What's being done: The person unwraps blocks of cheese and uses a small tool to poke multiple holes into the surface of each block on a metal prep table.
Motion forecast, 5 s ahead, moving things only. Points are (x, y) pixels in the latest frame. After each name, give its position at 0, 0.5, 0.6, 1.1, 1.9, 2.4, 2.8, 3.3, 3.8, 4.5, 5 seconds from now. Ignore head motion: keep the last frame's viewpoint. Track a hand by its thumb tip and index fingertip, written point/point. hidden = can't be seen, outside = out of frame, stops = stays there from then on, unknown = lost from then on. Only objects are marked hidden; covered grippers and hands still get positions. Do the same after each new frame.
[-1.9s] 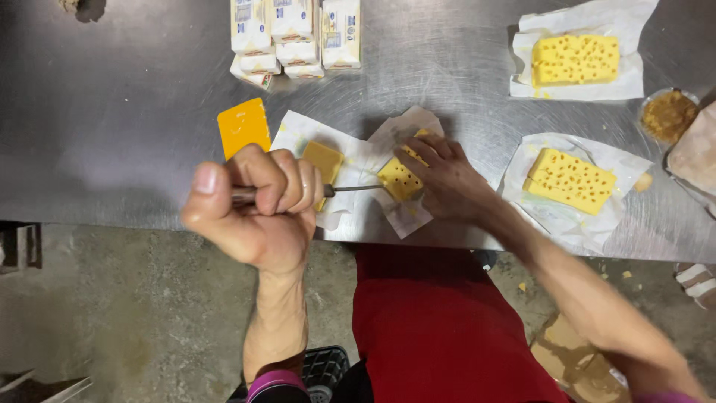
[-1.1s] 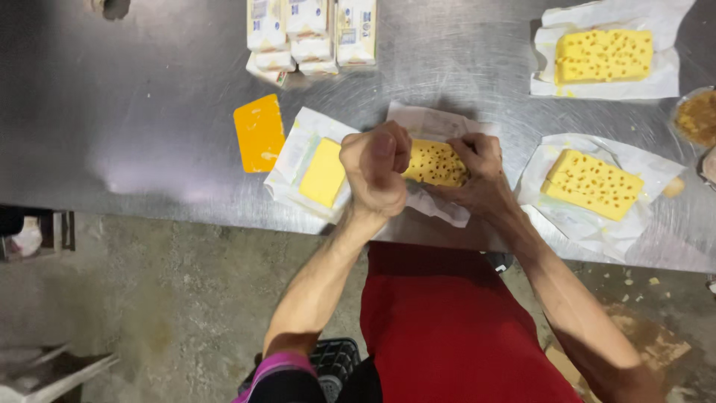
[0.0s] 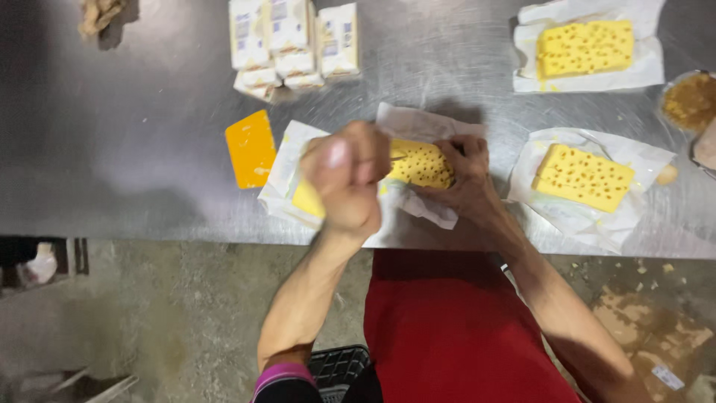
left hand: (347, 132)/(373, 168) (391, 110)/(394, 148) (358, 111)/(386, 149) (327, 123)/(348, 160) (379, 141)/(386, 143) (349, 128)/(368, 163) (325, 137)/(353, 181) (371, 152)/(397, 180) (360, 131)/(378, 167) (383, 140)/(403, 170) (373, 143)/(397, 174)

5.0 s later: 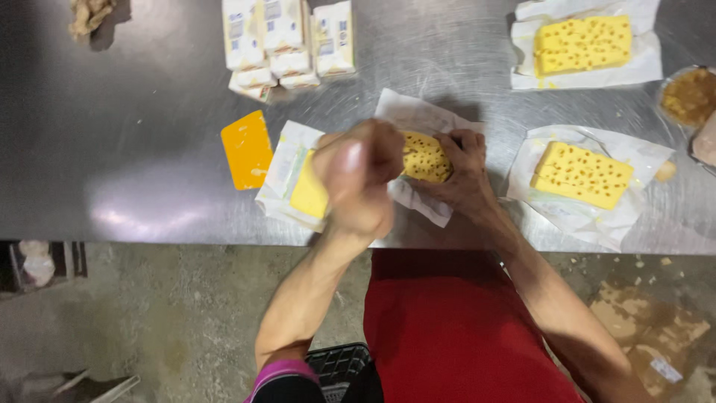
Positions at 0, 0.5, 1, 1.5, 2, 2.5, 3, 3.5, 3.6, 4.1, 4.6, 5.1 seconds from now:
metal pick tool: hidden hidden hidden hidden hidden hidden (395, 160) (336, 179) (328, 197) (231, 158) (179, 226) (242, 199)
yellow cheese block on paper wrapper: (422, 157) (435, 162) (439, 163) (430, 153) (425, 153) (429, 154) (419, 153) (422, 148) (428, 140) (413, 101) stops
yellow cheese block on paper wrapper: (310, 187) (310, 187) (310, 187) (310, 187) (310, 187) (310, 187) (310, 187) (310, 187) (310, 187) (310, 187) (270, 192) (299, 197)
left hand: (356, 144)/(384, 174) (404, 143)/(406, 160) (412, 128)/(408, 169) (414, 141)/(415, 178) (403, 155)/(405, 187) (420, 155)/(409, 179) (339, 162)/(359, 200) (223, 185)/(283, 213) (218, 186)/(277, 218) (261, 139)/(253, 173) (102, 231)/(192, 241) (165, 229)/(224, 251)
right hand: (412, 184)/(434, 138) (413, 182)/(433, 136) (415, 186)/(439, 138) (414, 183)/(433, 137) (414, 185)/(435, 136) (415, 178)/(435, 134) (415, 182)/(437, 138) (417, 178)/(442, 130) (425, 168)/(452, 123) (469, 166)/(492, 136) (343, 175)/(295, 143) (367, 217)/(374, 173)

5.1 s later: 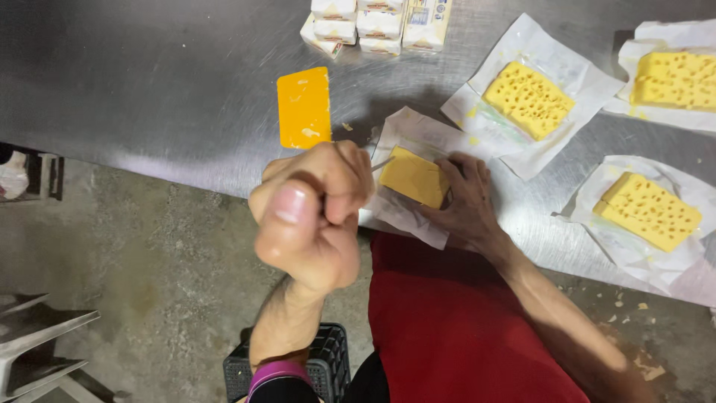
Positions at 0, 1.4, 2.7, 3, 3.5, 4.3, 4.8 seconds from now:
yellow cheese block on paper wrapper: (414, 177) (442, 173) (446, 171) (449, 173) (445, 173) (451, 168) (436, 166)
left hand: (292, 184)/(326, 222) (452, 160)/(438, 184) (413, 162)/(412, 192) (419, 166)/(418, 193) (430, 234)/(418, 255) (431, 187)/(421, 206) (402, 109)/(404, 144)
right hand: (415, 207)/(437, 163) (417, 196)/(434, 154) (414, 194)/(433, 152) (415, 194)/(433, 152) (415, 194)/(433, 149) (417, 192)/(446, 145) (417, 195)/(438, 149)

